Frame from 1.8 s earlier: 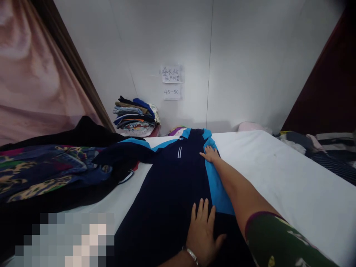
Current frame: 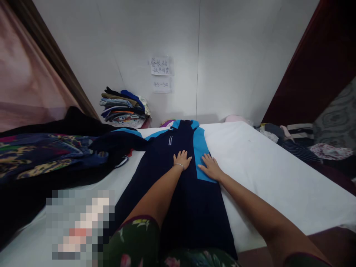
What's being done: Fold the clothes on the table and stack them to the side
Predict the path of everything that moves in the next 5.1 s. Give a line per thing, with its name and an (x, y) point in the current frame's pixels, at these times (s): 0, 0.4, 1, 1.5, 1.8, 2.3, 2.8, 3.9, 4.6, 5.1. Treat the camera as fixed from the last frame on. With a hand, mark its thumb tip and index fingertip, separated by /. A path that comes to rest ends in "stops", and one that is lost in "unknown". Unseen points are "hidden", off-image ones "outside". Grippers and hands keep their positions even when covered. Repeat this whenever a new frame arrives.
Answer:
navy and light blue jacket: (177, 173) (179, 173) (178, 172) (178, 173) (178, 175) (176, 184) (171, 178) (158, 184) (175, 184) (172, 188)
left hand: (191, 156)/(187, 151) (199, 149)/(198, 144) (196, 145)/(191, 142) (196, 145)/(191, 142) (198, 149)/(194, 143) (198, 167)/(194, 159) (142, 151)/(141, 144) (146, 145)/(152, 145) (171, 165)/(167, 158) (171, 178)/(173, 167)
right hand: (198, 166)/(201, 158) (201, 193)/(201, 175) (200, 220)/(194, 195) (201, 226)/(194, 201) (205, 220)/(199, 198) (202, 211)/(202, 194) (197, 210)/(194, 193) (186, 184)/(187, 169) (179, 166)/(187, 157) (182, 153)/(183, 150)

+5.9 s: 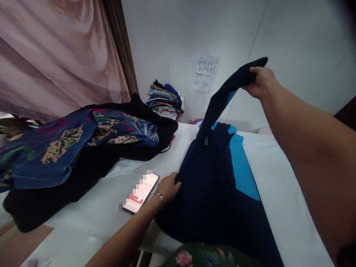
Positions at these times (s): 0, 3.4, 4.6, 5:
navy and light blue jacket: (214, 182) (224, 173) (226, 176) (228, 177)
right hand: (253, 72)/(245, 69) (232, 157)/(231, 158) (209, 196)/(210, 184) (210, 215)/(207, 200)

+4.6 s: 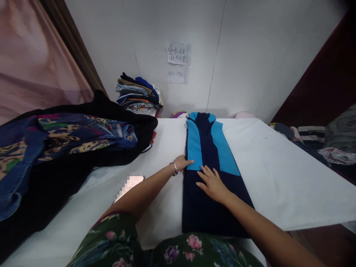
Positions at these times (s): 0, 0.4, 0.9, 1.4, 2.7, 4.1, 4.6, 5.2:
navy and light blue jacket: (210, 162) (211, 162) (211, 163) (211, 163) (190, 165) (218, 167) (225, 166) (224, 168)
left hand: (194, 161)/(188, 158) (194, 162)/(189, 157) (196, 188)/(190, 174) (187, 189)/(187, 173) (154, 196)/(160, 184) (169, 151)/(170, 152) (170, 150)/(169, 145) (163, 212)/(168, 193)
right hand: (197, 183)/(196, 172) (199, 200)/(195, 187) (243, 190)/(246, 178) (240, 200)/(242, 183) (218, 130)/(217, 131) (284, 163)/(290, 160) (277, 175)/(274, 164) (273, 214)/(270, 195)

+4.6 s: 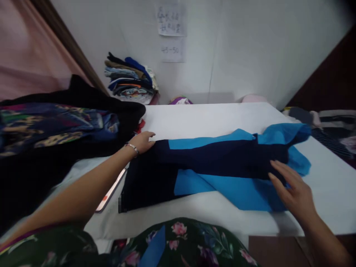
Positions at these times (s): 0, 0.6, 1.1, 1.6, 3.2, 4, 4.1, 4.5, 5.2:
navy and light blue jacket: (211, 163) (210, 165) (212, 170) (206, 172) (200, 170) (197, 166) (197, 165) stops
left hand: (153, 143)/(154, 137) (139, 210)/(146, 190) (110, 207)/(131, 192) (138, 187)/(142, 178) (140, 167)/(135, 170) (169, 187)/(170, 179) (176, 197)/(177, 188) (170, 203)/(174, 187) (161, 147)/(158, 142)
right hand: (273, 177)/(272, 164) (262, 218)/(260, 200) (266, 217)/(257, 197) (276, 197)/(271, 182) (260, 170)/(257, 168) (238, 186)/(238, 172) (236, 182)/(237, 169) (251, 186)/(253, 172) (247, 136)/(242, 131)

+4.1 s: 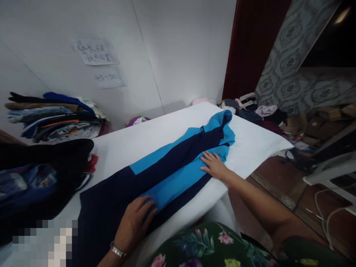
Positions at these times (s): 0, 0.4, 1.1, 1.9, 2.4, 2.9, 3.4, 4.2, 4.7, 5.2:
left hand: (154, 210)/(154, 203) (153, 221)/(152, 204) (125, 174)/(121, 171) (123, 176)/(123, 167) (108, 185)/(111, 181) (122, 178)/(122, 180) (121, 176)/(119, 174) (125, 171)/(123, 168) (146, 176)/(149, 176) (150, 190)/(152, 183)
right hand: (201, 169)/(199, 158) (211, 166)/(209, 155) (197, 131)/(193, 129) (201, 137)/(200, 137) (206, 138)/(202, 138) (196, 140)/(199, 139) (197, 129)/(194, 128) (204, 132)/(198, 129) (196, 139)/(195, 141) (201, 146)/(195, 147)

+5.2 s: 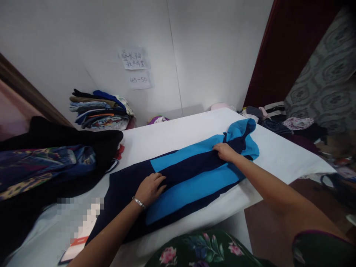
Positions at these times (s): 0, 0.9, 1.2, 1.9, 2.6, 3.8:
navy and light blue jacket: (184, 171) (193, 174) (189, 174) (185, 175) (184, 174) (184, 172)
left hand: (165, 184)/(167, 178) (134, 181)/(128, 177) (125, 181)/(125, 178) (149, 164)/(146, 160) (162, 168)/(160, 162) (142, 194)/(139, 190)
right hand: (218, 151)/(212, 151) (202, 163)/(201, 154) (201, 163)/(201, 154) (220, 137)/(219, 133) (218, 141)/(214, 134) (225, 172)/(222, 170)

